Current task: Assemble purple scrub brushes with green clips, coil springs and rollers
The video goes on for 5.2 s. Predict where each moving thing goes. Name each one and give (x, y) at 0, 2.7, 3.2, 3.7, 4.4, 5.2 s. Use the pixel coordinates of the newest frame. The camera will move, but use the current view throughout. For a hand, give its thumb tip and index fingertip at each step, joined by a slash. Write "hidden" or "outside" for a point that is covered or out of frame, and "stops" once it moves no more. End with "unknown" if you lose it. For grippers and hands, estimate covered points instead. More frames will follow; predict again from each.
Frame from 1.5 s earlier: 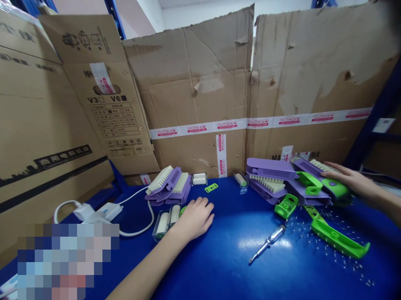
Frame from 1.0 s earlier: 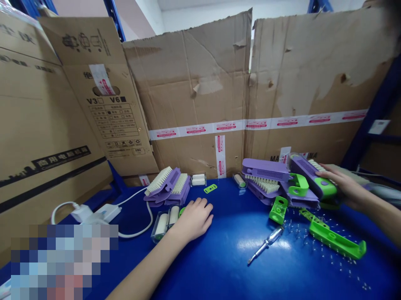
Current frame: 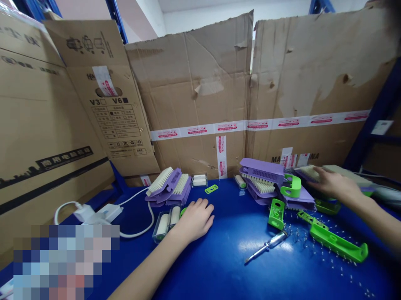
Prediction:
purple brush with green base: (315, 178) (322, 184) stops
purple scrub brush: (262, 170) (262, 170) (262, 170) (262, 170) (261, 169) (228, 183)
green plastic clip: (183, 212) (183, 212) (192, 211) (201, 210) (198, 203) (204, 198)
left hand: (212, 216)/(211, 214) (212, 216)/(211, 214) (210, 218)/(209, 210) (202, 209)/(198, 208) (193, 201)/(194, 202) (201, 198)/(202, 190)
right hand: (304, 181)/(312, 171) (185, 273)/(191, 270) (230, 198)/(230, 195) (236, 190)/(237, 188) (260, 174)/(263, 167) (238, 176)/(233, 172)

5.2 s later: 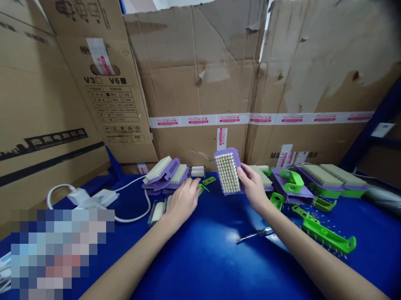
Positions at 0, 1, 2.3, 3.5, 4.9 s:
purple scrub brush: (229, 172) (230, 182) (223, 185) (222, 193) (229, 192)
green plastic clip: (202, 187) (215, 166) (223, 159) (213, 168) (216, 168)
left hand: (199, 188)/(200, 180) (218, 158)/(217, 158) (222, 156)/(223, 156) (221, 163)/(221, 170) (225, 182)/(224, 164)
right hand: (238, 168)/(232, 164) (237, 173)/(230, 170) (231, 177)/(227, 169) (227, 180)/(218, 181) (231, 185)/(223, 185)

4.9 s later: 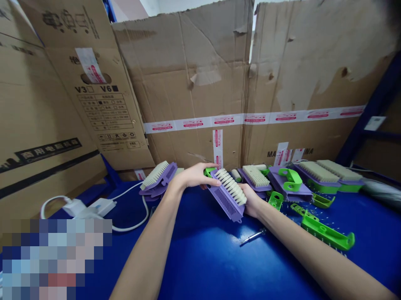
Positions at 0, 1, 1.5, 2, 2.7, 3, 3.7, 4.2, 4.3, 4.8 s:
purple scrub brush: (227, 194) (218, 192) (218, 191) (221, 191) (219, 194) (219, 194) (221, 192) (219, 190) stops
green plastic clip: (209, 172) (213, 165) (214, 165) (202, 179) (205, 171) (205, 170) (209, 169) (207, 166) (205, 167) (203, 179)
left hand: (222, 185)/(220, 166) (214, 164)/(216, 165) (214, 163)/(217, 166) (214, 166)/(215, 170) (211, 163)/(213, 170) (210, 162)/(211, 169) (214, 163)/(216, 166) (218, 162)/(218, 167) (219, 161)/(219, 167) (215, 166)/(219, 165)
right hand: (229, 187)/(221, 187) (224, 180)/(217, 176) (224, 179)/(218, 177) (226, 179)/(220, 179) (223, 180)/(216, 180) (224, 181)/(217, 181) (226, 179)/(219, 181) (224, 178)/(219, 173) (225, 179)/(221, 170) (227, 178)/(224, 170)

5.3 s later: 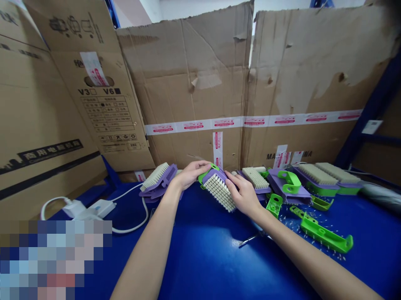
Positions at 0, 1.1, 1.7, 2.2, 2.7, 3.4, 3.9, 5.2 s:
purple scrub brush: (219, 189) (222, 188) (225, 189) (223, 191) (220, 192) (218, 193) (229, 189) (222, 194)
green plastic clip: (203, 177) (203, 170) (206, 173) (205, 170) (205, 167) (209, 168) (212, 169) hidden
left hand: (214, 166)/(216, 166) (211, 157)/(213, 163) (215, 159)/(213, 169) (219, 162)/(215, 168) (217, 163)/(214, 168) (216, 159)/(219, 167) (221, 171)/(223, 167) unknown
right hand: (227, 180)/(224, 171) (229, 178)/(225, 172) (229, 178)/(222, 178) (227, 178)/(221, 172) (223, 179)/(219, 172) (221, 179)/(223, 168) (227, 182)/(220, 182) (226, 182)/(222, 180)

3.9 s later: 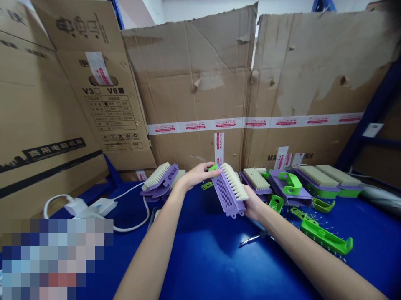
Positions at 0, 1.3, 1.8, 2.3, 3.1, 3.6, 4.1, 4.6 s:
purple scrub brush: (230, 189) (223, 195) (222, 194) (233, 195) (228, 192) (222, 190) stops
right hand: (229, 182)/(221, 183) (227, 183)/(223, 181) (227, 182)/(224, 180) (232, 179)/(227, 180) (233, 179)/(231, 179) (230, 184)/(232, 178) (227, 184)/(230, 176) (220, 195)/(224, 176)

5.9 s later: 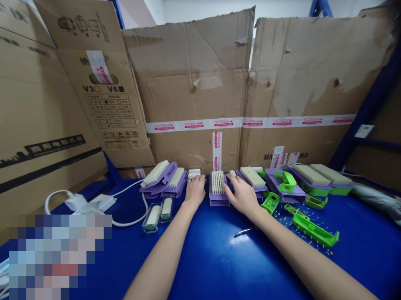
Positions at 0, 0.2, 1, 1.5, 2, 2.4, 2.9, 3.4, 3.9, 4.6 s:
purple scrub brush: (218, 187) (219, 186) (215, 177) stops
clear-handled screwdriver: (245, 232) (245, 232) (245, 232) (258, 227) (255, 229) stops
green clip with holes: (270, 203) (270, 203) (267, 208) (262, 202) (261, 199) (265, 204) (267, 204) (263, 200) stops
long green plastic clip: (315, 229) (315, 229) (315, 229) (315, 229) (315, 229) (315, 229) (315, 229) (315, 229) (294, 223) (285, 222)
curved green plastic clip: (286, 181) (286, 181) (286, 181) (286, 181) (286, 181) (286, 181) (286, 181) (294, 180) (303, 190) (317, 204)
left hand: (200, 184)/(205, 179) (198, 178)/(201, 174) (211, 181)/(216, 176) stops
right hand: (225, 184)/(226, 176) (216, 200)/(214, 188) (269, 200)/(264, 199) (267, 193)/(260, 190) (265, 192)/(260, 187) (269, 194)/(264, 193) (269, 196)/(265, 191) (272, 190)/(267, 187) (271, 175)/(269, 174) (250, 185)/(255, 182)

